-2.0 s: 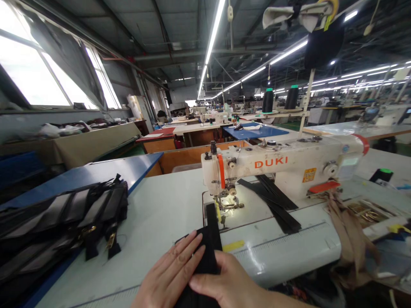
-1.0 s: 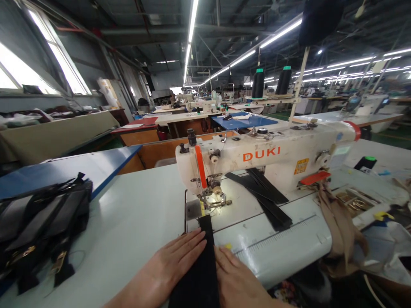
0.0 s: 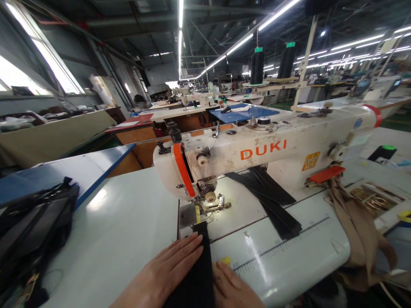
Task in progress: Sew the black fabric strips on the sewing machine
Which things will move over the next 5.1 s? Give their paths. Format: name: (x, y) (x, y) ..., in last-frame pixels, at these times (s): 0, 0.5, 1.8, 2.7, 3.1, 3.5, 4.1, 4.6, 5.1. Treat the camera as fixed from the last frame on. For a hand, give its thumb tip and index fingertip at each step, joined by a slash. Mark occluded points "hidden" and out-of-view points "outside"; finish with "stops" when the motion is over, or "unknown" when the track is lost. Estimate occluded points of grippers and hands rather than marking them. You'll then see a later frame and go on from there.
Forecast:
black zipper panel with gold slider: (187, 289) (186, 295) (187, 282) (184, 276) (188, 268) (187, 267) (188, 269) (188, 269) (189, 273)
left hand: (186, 272)/(207, 251) (184, 272)/(207, 254) (190, 246)/(205, 231) (184, 255)/(200, 233) (187, 243)/(203, 225) (187, 243)/(203, 224) (187, 240)/(203, 223) outside outside
right hand: (203, 296)/(180, 294) outside/(209, 299) (204, 239)/(204, 240) (205, 244)/(199, 242) (208, 233)/(203, 235) (208, 235)/(202, 233) (205, 232)/(203, 234) (218, 253)/(206, 253) outside

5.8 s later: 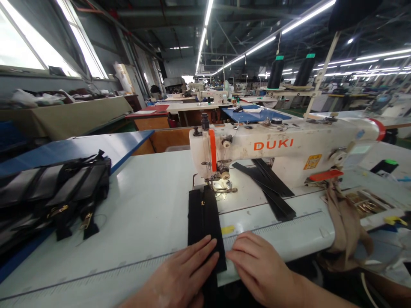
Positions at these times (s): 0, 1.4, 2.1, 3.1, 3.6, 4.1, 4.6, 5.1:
black zipper panel with gold slider: (202, 229) (201, 222) (199, 194) (179, 211) (178, 272) (170, 233) (172, 227) (172, 240)
black fabric strip: (216, 231) (214, 223) (210, 196) (192, 206) (177, 220) (157, 238) (160, 227) (159, 242)
left hand: (188, 287)/(223, 258) (204, 263)/(216, 254) (195, 213)/(211, 206) (173, 248)/(202, 227) unknown
right hand: (237, 263)/(224, 263) (226, 255)/(221, 256) (216, 210)/(216, 208) (214, 207)/(219, 223) (198, 272)/(205, 285) (263, 181)/(265, 178) (258, 178)/(259, 171) (297, 196)/(286, 195)

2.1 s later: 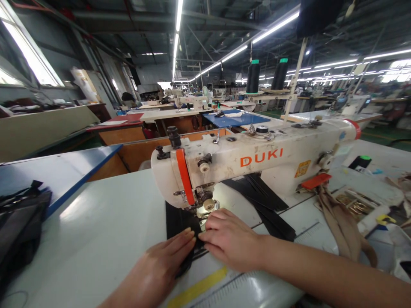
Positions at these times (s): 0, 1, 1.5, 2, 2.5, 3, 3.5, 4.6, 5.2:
black zipper panel with gold slider: (180, 229) (148, 268) outside outside (136, 301) outside outside outside outside
black fabric strip: (194, 228) (168, 254) (143, 288) outside outside outside outside outside hidden
black fabric strip: hidden hidden hidden hidden (262, 204) (264, 209) outside outside outside
left hand: (175, 258)/(197, 242) outside/(183, 287) unknown
right hand: (203, 248)/(203, 244) (200, 249)/(208, 270) outside (255, 196)/(257, 192) (249, 194)/(249, 184) (295, 212)/(283, 211) (198, 291)/(184, 307) outside/(170, 295) outside

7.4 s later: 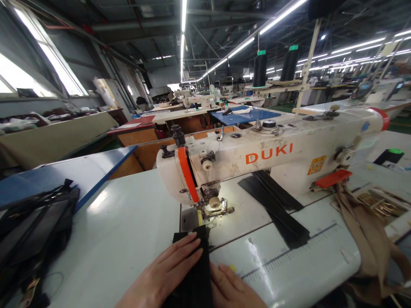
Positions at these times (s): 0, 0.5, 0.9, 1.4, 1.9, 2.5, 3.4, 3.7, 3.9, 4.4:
black zipper panel with gold slider: (187, 287) (186, 297) (187, 303) (192, 284) (190, 265) (190, 280) (188, 268) (191, 284) stops
black fabric strip: (204, 272) (204, 282) (209, 305) (211, 285) (208, 265) (207, 276) (202, 295) (208, 302) (210, 304) (212, 294)
left hand: (184, 271)/(203, 251) (185, 272)/(207, 254) (180, 297)/(206, 257) (192, 264)/(209, 241) (194, 249)/(206, 226) (178, 273)/(206, 248) outside/(207, 285) outside outside outside
right hand: (205, 296)/(184, 289) (221, 307)/(209, 297) (205, 265)/(206, 266) (209, 251)/(207, 252) (209, 237)/(205, 238) (211, 236)/(204, 239) outside outside outside outside

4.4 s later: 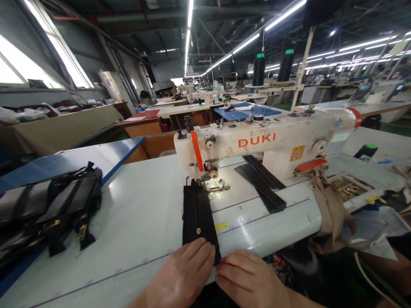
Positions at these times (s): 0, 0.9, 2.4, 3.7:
black zipper panel with gold slider: (195, 226) (193, 227) (195, 238) (195, 231)
black fabric strip: (209, 224) (205, 227) (209, 232) (208, 227)
left hand: (211, 266)/(220, 261) (181, 278)/(200, 234) (207, 215)/(207, 200) (204, 216)/(207, 201)
right hand: (225, 288)/(213, 282) (226, 256)/(211, 258) (228, 249)/(211, 253) (213, 249)/(211, 255)

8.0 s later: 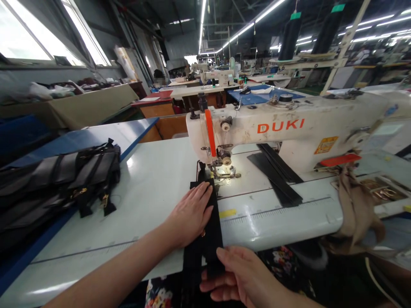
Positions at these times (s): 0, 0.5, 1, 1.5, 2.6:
black zipper panel with gold slider: (198, 238) (200, 235) (200, 233) (201, 214) (196, 200)
black fabric strip: (214, 231) (214, 230) (213, 230) (212, 221) (206, 201)
left hand: (210, 206)/(212, 189) (211, 204)/(213, 188) (210, 204)/(213, 188) (207, 206)/(213, 188) (200, 182)/(205, 179)
right hand: (218, 248)/(210, 266) (212, 253)/(208, 266) (202, 278)/(202, 269) (213, 217)/(212, 211) (206, 209)/(207, 205)

